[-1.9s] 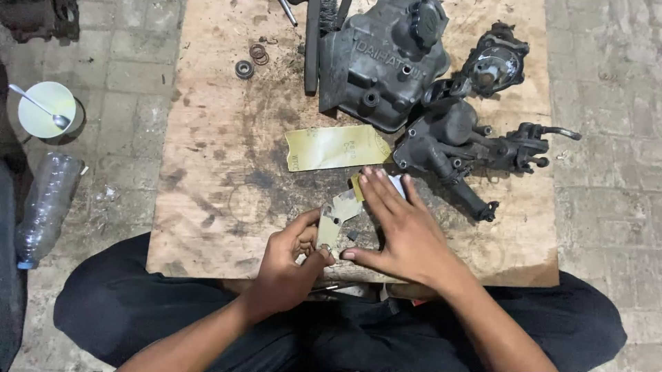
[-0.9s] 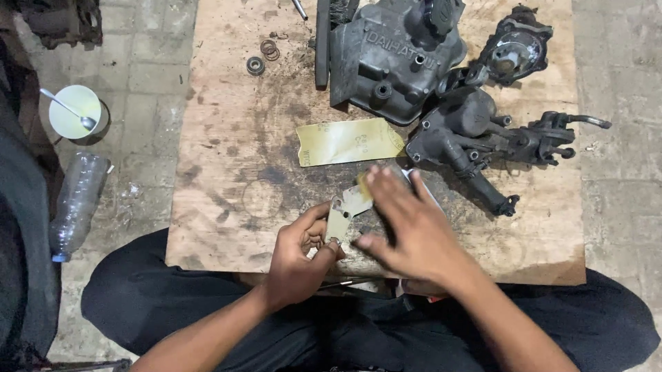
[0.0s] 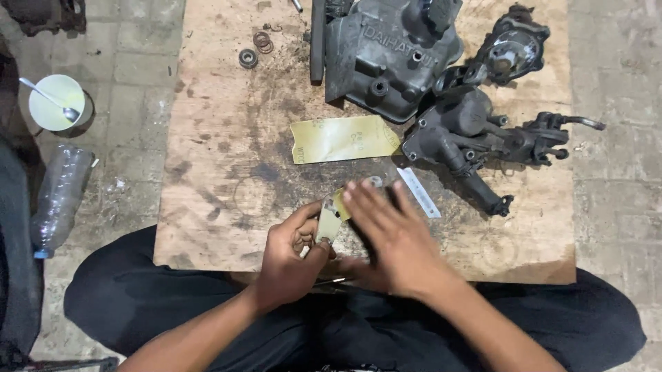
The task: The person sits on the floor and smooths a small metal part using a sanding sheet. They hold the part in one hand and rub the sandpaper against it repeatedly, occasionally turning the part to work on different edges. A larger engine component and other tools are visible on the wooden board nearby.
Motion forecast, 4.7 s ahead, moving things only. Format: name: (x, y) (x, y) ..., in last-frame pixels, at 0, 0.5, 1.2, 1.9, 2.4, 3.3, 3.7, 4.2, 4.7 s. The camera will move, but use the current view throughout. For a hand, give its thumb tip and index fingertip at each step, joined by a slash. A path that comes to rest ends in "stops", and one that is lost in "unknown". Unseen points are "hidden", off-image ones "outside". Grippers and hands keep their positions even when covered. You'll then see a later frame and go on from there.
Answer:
small yellow sandpaper piece: (348, 203) (370, 180) (370, 181) (368, 180) (339, 211) (345, 187) (347, 187) (351, 184) (363, 172)
right hand: (339, 263)/(344, 192) (348, 238)/(364, 169) (344, 242)/(363, 172) (345, 232)/(362, 169) (344, 275)/(333, 204) (338, 252)/(341, 177) (341, 256)/(338, 182) (343, 239)/(343, 178) (377, 218)/(361, 163)

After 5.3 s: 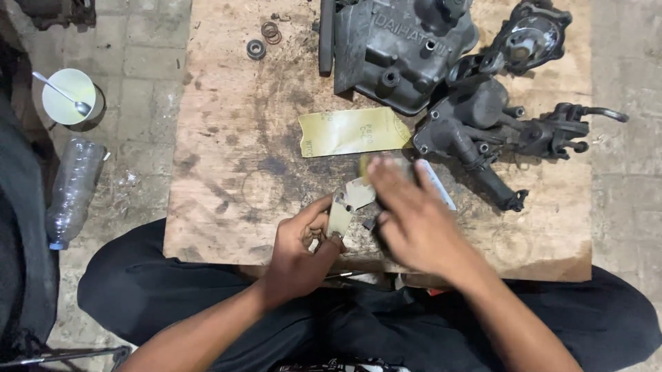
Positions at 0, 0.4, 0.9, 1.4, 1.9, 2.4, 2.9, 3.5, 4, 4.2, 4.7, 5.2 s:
small yellow sandpaper piece: (374, 167) (376, 167) (355, 187) (384, 164) (357, 190) (385, 164) (356, 187) (362, 187) (385, 170) (354, 203) (381, 176) (358, 207)
right hand: (385, 211)/(369, 159) (382, 216)/(373, 167) (366, 243)/(345, 189) (386, 209)/(379, 167) (361, 249)/(348, 196) (383, 218)/(374, 170) (363, 244)/(346, 193) (368, 253)/(350, 198) (403, 223)/(379, 176) (387, 245)/(351, 200) (392, 220)/(381, 171) (386, 228)/(371, 188)

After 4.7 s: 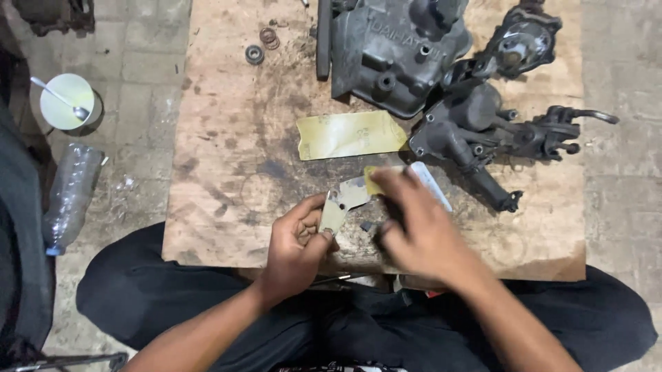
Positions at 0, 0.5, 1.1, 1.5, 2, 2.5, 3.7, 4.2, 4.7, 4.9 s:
small yellow sandpaper piece: (379, 180) (356, 209) (354, 205) (349, 202) (382, 181) (350, 206) (374, 183) (363, 184) (354, 191) (367, 170)
right hand: (390, 223)/(378, 174) (383, 230)/(369, 190) (371, 257)/(361, 196) (375, 244)/(354, 197) (391, 212)/(392, 167) (358, 252)/(352, 200) (381, 207)/(374, 176) (372, 218)/(360, 180) (366, 226)/(360, 185) (373, 215)/(375, 171)

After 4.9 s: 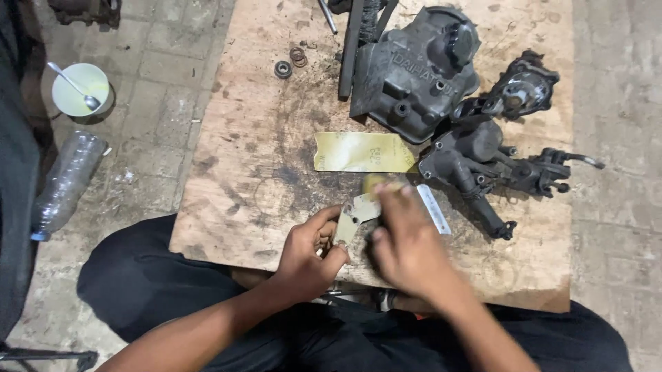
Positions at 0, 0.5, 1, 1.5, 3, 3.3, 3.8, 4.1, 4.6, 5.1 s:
small yellow sandpaper piece: (378, 186) (362, 206) (386, 186) (360, 207) (368, 207) (365, 207) (385, 185) (386, 187) (361, 204) (370, 201)
right hand: (379, 227)/(385, 188) (374, 246)/(368, 204) (388, 221)/(386, 182) (361, 252)/(362, 205) (379, 242)/(373, 202) (371, 257)/(368, 211) (402, 228)/(397, 191) (399, 223)/(398, 186) (369, 255)/(376, 199) (382, 239)/(378, 200)

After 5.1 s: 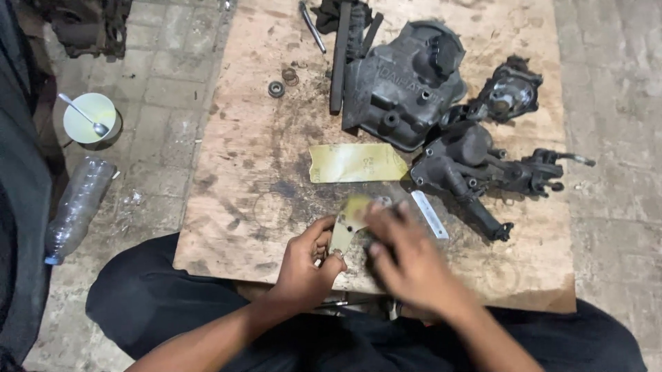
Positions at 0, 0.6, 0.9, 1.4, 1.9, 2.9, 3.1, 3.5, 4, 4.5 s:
small yellow sandpaper piece: (359, 208) (365, 199) (378, 192) (355, 216) (373, 198) (361, 217) (376, 204) (368, 205) (363, 216) (377, 202)
right hand: (374, 244)/(367, 206) (371, 245)/(374, 201) (387, 229)/(384, 192) (360, 277)/(355, 224) (381, 230)/(384, 199) (364, 252)/(369, 216) (373, 238)/(382, 202) (362, 246)/(382, 190) (365, 247)/(382, 195) (373, 236)/(392, 189)

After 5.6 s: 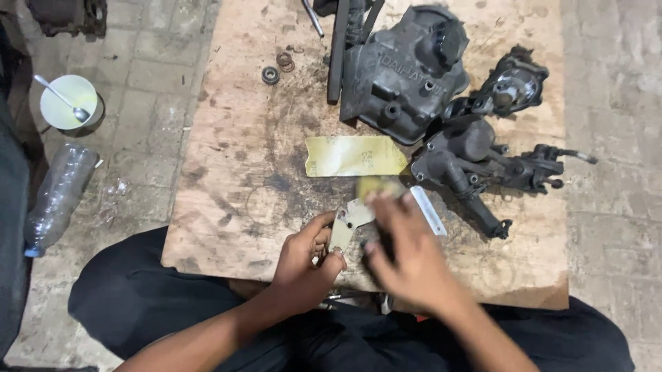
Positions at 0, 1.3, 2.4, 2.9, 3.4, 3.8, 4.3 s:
small yellow sandpaper piece: (374, 189) (379, 193) (372, 196) (380, 192) (354, 216) (353, 216) (383, 190)
left hand: (334, 261)/(340, 214) (337, 264)/(346, 218) (335, 263)/(344, 217) (337, 263)/(343, 218) (332, 263)/(347, 217) (336, 264)/(353, 220) (339, 262)/(346, 218)
right hand: (370, 242)/(375, 196) (384, 230)/(382, 194) (376, 237)/(382, 194) (378, 236)/(382, 190) (352, 272)/(355, 218) (353, 266)/(352, 216) (390, 221)/(390, 186)

